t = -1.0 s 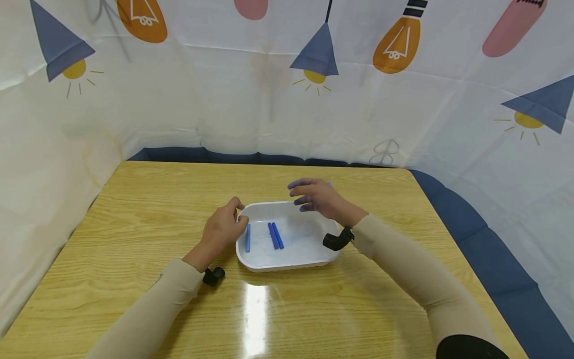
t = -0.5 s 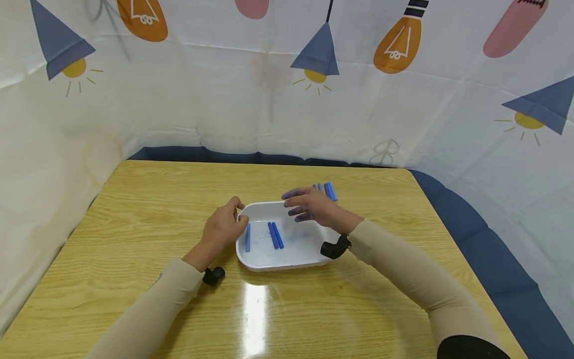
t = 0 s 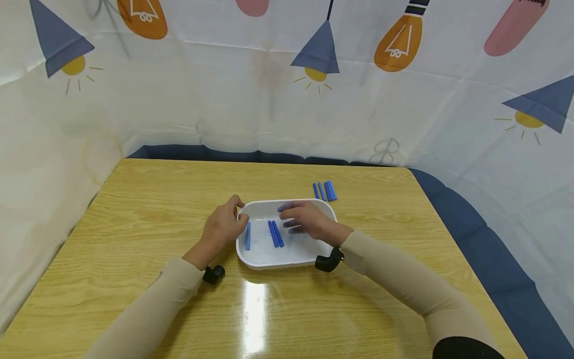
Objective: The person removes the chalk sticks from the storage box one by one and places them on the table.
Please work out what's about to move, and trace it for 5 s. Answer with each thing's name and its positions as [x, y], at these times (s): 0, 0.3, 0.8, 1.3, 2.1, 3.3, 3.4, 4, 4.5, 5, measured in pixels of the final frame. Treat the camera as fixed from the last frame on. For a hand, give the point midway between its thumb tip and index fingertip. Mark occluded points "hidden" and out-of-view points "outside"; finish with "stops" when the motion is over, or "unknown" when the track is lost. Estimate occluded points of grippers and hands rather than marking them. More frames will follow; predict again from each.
right hand: [279, 215] [277, 220] [277, 223] [275, 228] [275, 232] [275, 235] [275, 234] [274, 233] [274, 232] [273, 226]

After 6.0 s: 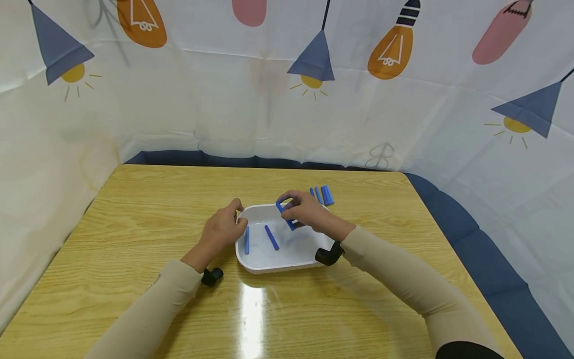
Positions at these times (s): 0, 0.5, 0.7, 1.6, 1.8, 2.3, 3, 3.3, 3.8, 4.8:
dark blue chalk stick: [285, 216] [295, 203] [298, 199] [322, 184] [326, 183] [332, 185] [336, 191] stops
right hand: [279, 211] [290, 196] [294, 191] [320, 174] [325, 175] [333, 179] [337, 187] [336, 190] [336, 191] [332, 181]

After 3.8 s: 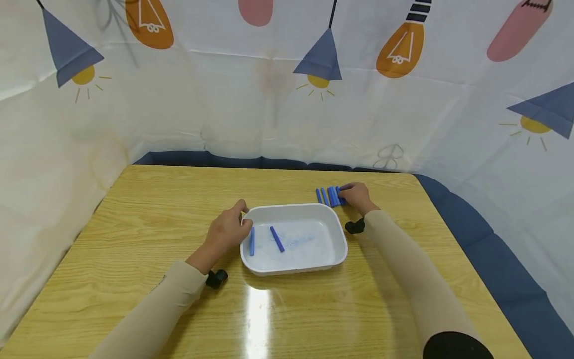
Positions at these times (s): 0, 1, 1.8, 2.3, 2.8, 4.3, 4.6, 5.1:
right hand: [342, 192] [339, 183] [322, 181] [305, 188] [286, 202] [272, 234] stops

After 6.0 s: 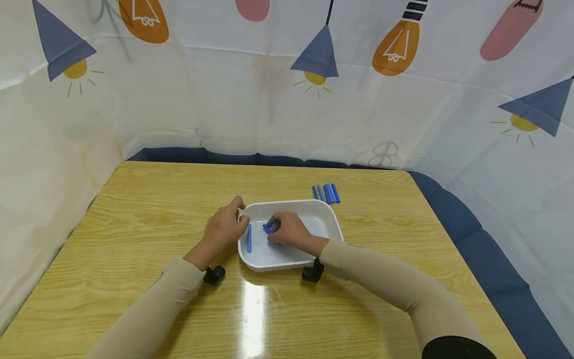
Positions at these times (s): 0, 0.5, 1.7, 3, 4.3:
dark blue chalk stick: [273, 234] [272, 233] [276, 231] [281, 226] [292, 209]
right hand: [268, 236] [266, 234] [270, 230] [275, 226] [287, 207]

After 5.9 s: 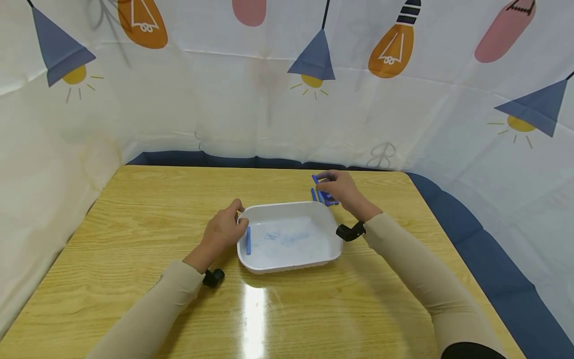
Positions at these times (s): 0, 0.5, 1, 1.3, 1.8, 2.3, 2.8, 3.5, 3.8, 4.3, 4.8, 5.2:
dark blue chalk stick: [320, 187] [334, 185] [337, 186] [338, 188] [340, 191] stops
right hand: [317, 182] [332, 179] [335, 182] [338, 184] [339, 187] [339, 189] [339, 191] [337, 186] [336, 184] [337, 184] [328, 184] [317, 183]

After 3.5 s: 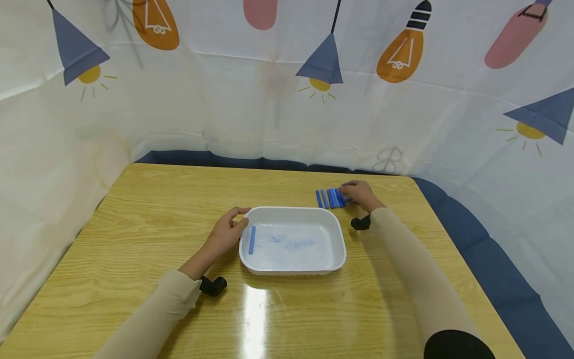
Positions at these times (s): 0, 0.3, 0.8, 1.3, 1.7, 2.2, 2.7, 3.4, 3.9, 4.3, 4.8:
right hand: [343, 189] [342, 187] [342, 187] [334, 187] [324, 186] [306, 190] [287, 200] [266, 217] [257, 231] [255, 236] [253, 239]

